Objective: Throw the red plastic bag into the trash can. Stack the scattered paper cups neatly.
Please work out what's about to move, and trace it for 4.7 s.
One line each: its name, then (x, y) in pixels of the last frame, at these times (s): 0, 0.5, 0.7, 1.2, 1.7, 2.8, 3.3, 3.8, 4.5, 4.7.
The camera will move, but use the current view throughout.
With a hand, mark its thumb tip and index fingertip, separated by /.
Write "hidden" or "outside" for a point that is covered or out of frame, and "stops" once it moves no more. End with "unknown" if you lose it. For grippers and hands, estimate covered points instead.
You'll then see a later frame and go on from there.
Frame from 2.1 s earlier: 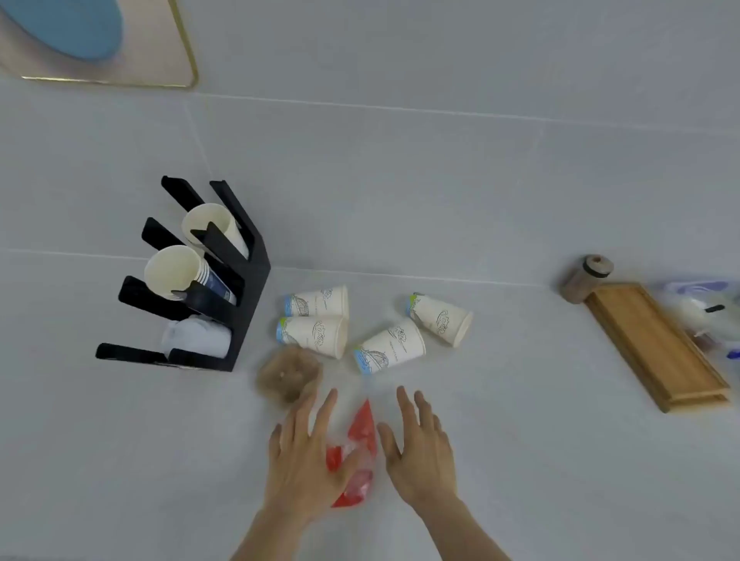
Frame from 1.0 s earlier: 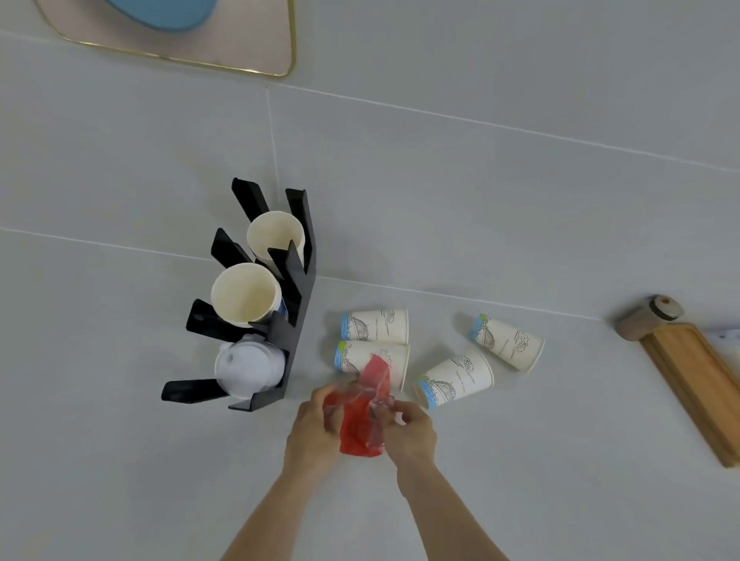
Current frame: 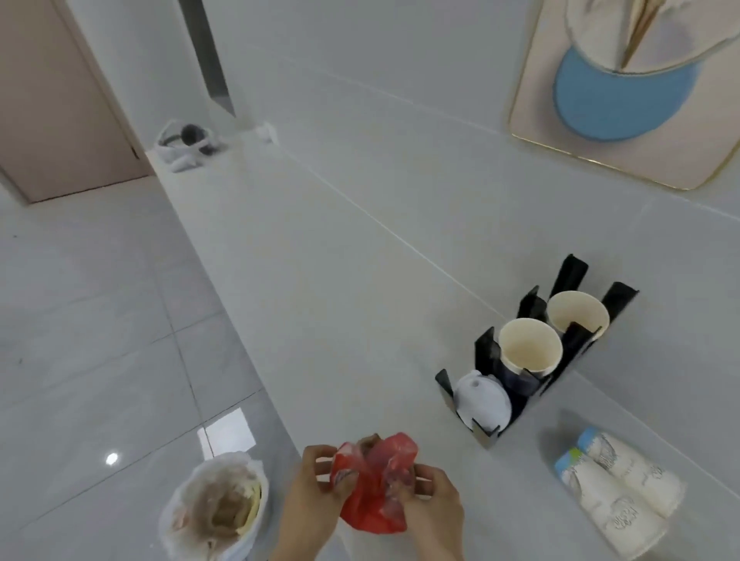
red plastic bag: (375, 484) (212, 462) (174, 490) (140, 492) (140, 492) hidden hidden hidden hidden hidden
brown pulp cup tray: (368, 444) (201, 431) (175, 442) (120, 465) hidden hidden hidden hidden hidden hidden
white paper cup with blue base: (610, 505) (610, 505) (610, 505) (610, 505) (610, 505) (610, 505) (610, 505) (602, 544) outside (617, 553)
white paper cup with blue base: outside outside outside outside outside outside outside outside outside (650, 552)
left hand: (356, 480)/(338, 459) (185, 465)/(169, 457) (150, 491)/(134, 487) (112, 483)/(78, 491) (137, 400)/(115, 379) (579, 412)/(591, 345) outside/(689, 505) outside/(657, 547) outside/(652, 515) outside/(642, 497)
right hand: (391, 479)/(405, 474) (226, 440)/(250, 438) (194, 459)/(213, 461) (154, 455)/(197, 438) (153, 399)/(197, 365) (638, 526)/(699, 524) outside outside outside outside/(683, 555)

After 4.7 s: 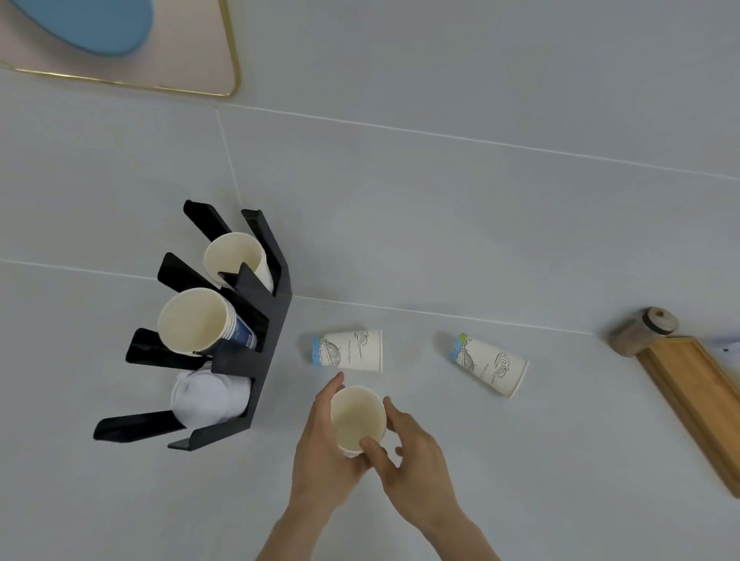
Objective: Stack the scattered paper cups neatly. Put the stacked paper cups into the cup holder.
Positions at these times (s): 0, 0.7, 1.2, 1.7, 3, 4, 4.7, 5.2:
white paper cup with blue base: (355, 429) (344, 413) (346, 409) (358, 424) (375, 407) (379, 409) (378, 409) (360, 293)
white paper cup with blue base: (357, 420) (343, 391) (348, 389) (364, 411) (387, 386) (390, 391) (387, 399) (353, 264)
white paper cup with blue base: (349, 350) (351, 351) (387, 346) (376, 367) (381, 387) (382, 394) (381, 394) (361, 265)
white paper cup with blue base: (490, 364) (490, 364) (490, 364) (490, 364) (491, 363) (383, 386) (382, 386) (361, 250)
left hand: (388, 458)/(343, 379) (368, 429)/(331, 367) (376, 423)/(334, 361) (385, 433)/(338, 368) (403, 415)/(366, 351) (373, 385)/(359, 362) (370, 393)/(352, 376) (317, 239)/(313, 233)
right hand: (361, 436)/(386, 392) (372, 366)/(373, 373) (419, 360)/(416, 355) (393, 397)/(397, 376) (506, 388)/(504, 392) (410, 385)/(405, 363) (411, 394)/(407, 379) (406, 238)/(397, 237)

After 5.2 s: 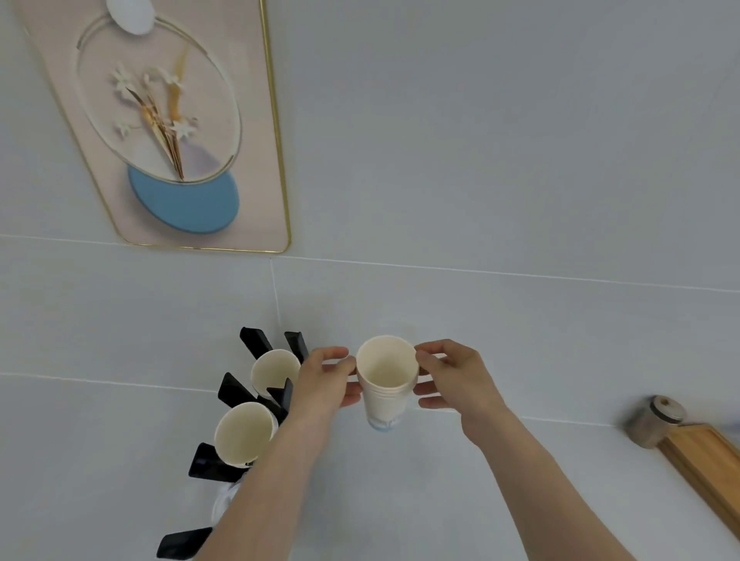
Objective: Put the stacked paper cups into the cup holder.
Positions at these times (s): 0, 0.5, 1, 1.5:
white paper cup with blue base: (385, 400) (281, 308) (251, 355) (263, 381)
white paper cup with blue base: (386, 386) (282, 285) (252, 340) (265, 376)
white paper cup with blue base: (386, 378) (282, 276) (253, 334) (265, 372)
white paper cup with blue base: (386, 367) (287, 263) (260, 325) (272, 369)
left hand: (352, 361)/(348, 354) (242, 242)/(249, 248) (223, 308)/(229, 309) (245, 359)/(242, 353)
right hand: (422, 356)/(415, 356) (320, 248)/(317, 252) (282, 316)/(283, 318) (291, 368)/(288, 364)

